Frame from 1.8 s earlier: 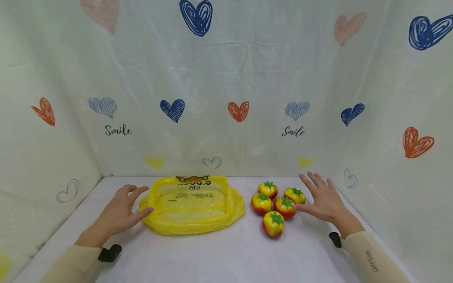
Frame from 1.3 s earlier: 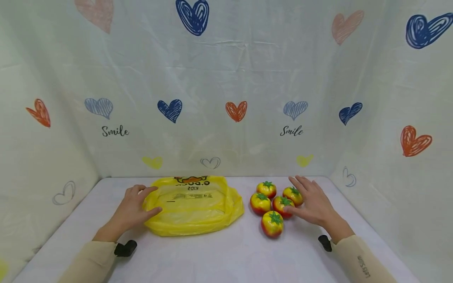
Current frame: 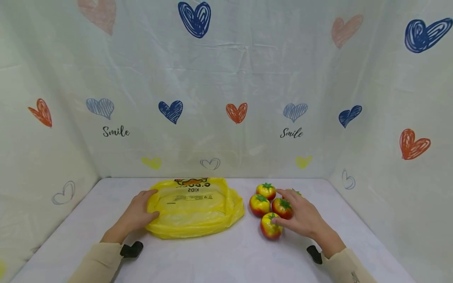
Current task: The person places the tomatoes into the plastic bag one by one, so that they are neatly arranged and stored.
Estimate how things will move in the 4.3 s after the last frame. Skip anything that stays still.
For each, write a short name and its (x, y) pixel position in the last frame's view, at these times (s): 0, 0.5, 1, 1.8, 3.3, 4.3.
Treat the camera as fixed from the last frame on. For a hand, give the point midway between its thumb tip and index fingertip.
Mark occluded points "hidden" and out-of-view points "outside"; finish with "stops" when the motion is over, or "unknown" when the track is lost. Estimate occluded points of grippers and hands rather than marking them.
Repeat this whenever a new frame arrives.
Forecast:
right hand: (273, 206) (268, 214) (266, 219) (264, 225) (264, 225) (260, 224)

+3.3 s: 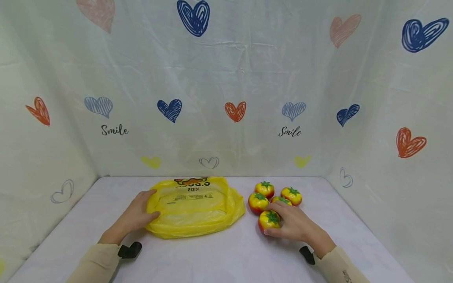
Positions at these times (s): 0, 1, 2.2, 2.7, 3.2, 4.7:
red and yellow tomato: (270, 223) (266, 221) (243, 212) (232, 209) (217, 204) (189, 186)
right hand: (263, 223) (259, 222) (236, 214) (224, 209) (210, 206) (180, 187)

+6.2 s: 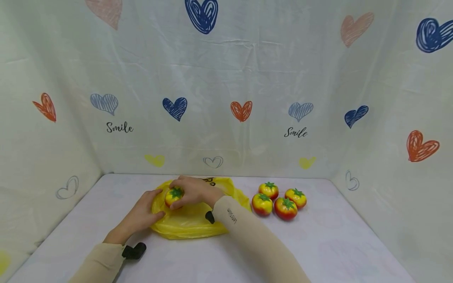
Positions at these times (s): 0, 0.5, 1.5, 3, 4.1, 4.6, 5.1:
right hand: (165, 200) (164, 200) (164, 198) (178, 195) (211, 196) (229, 197) (245, 200)

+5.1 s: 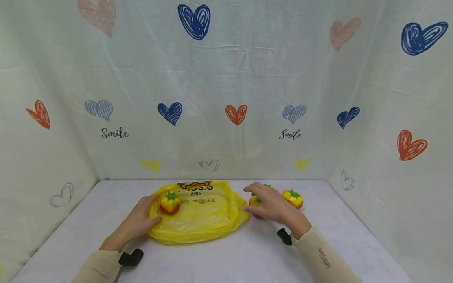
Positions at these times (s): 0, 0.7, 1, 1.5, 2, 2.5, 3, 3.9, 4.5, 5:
right hand: (241, 203) (257, 207) (266, 206) (277, 208) (282, 207) (285, 208) (284, 209) (282, 211) stops

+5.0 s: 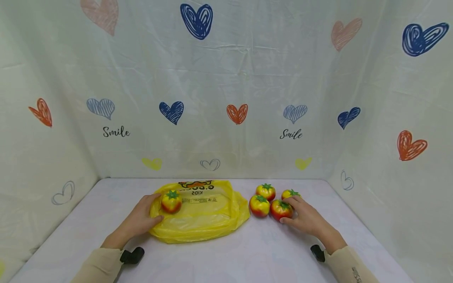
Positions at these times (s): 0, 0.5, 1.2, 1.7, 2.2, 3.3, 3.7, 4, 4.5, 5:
red and yellow tomato: (282, 210) (281, 210) (281, 211) (282, 211) (282, 210) (280, 206) (277, 206) (274, 207) (262, 205) (241, 194)
right hand: (280, 212) (279, 212) (279, 213) (279, 212) (280, 212) (278, 209) (274, 209) (271, 209) (260, 207) (238, 198)

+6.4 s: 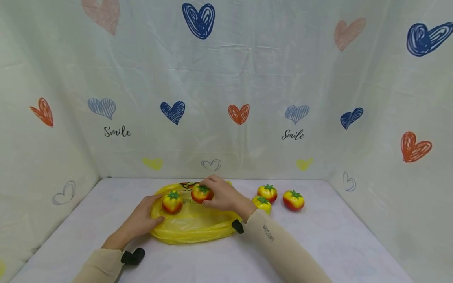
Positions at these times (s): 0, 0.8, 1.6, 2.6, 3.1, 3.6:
right hand: (198, 195) (194, 199) (192, 198) (201, 199) (214, 198) (237, 195)

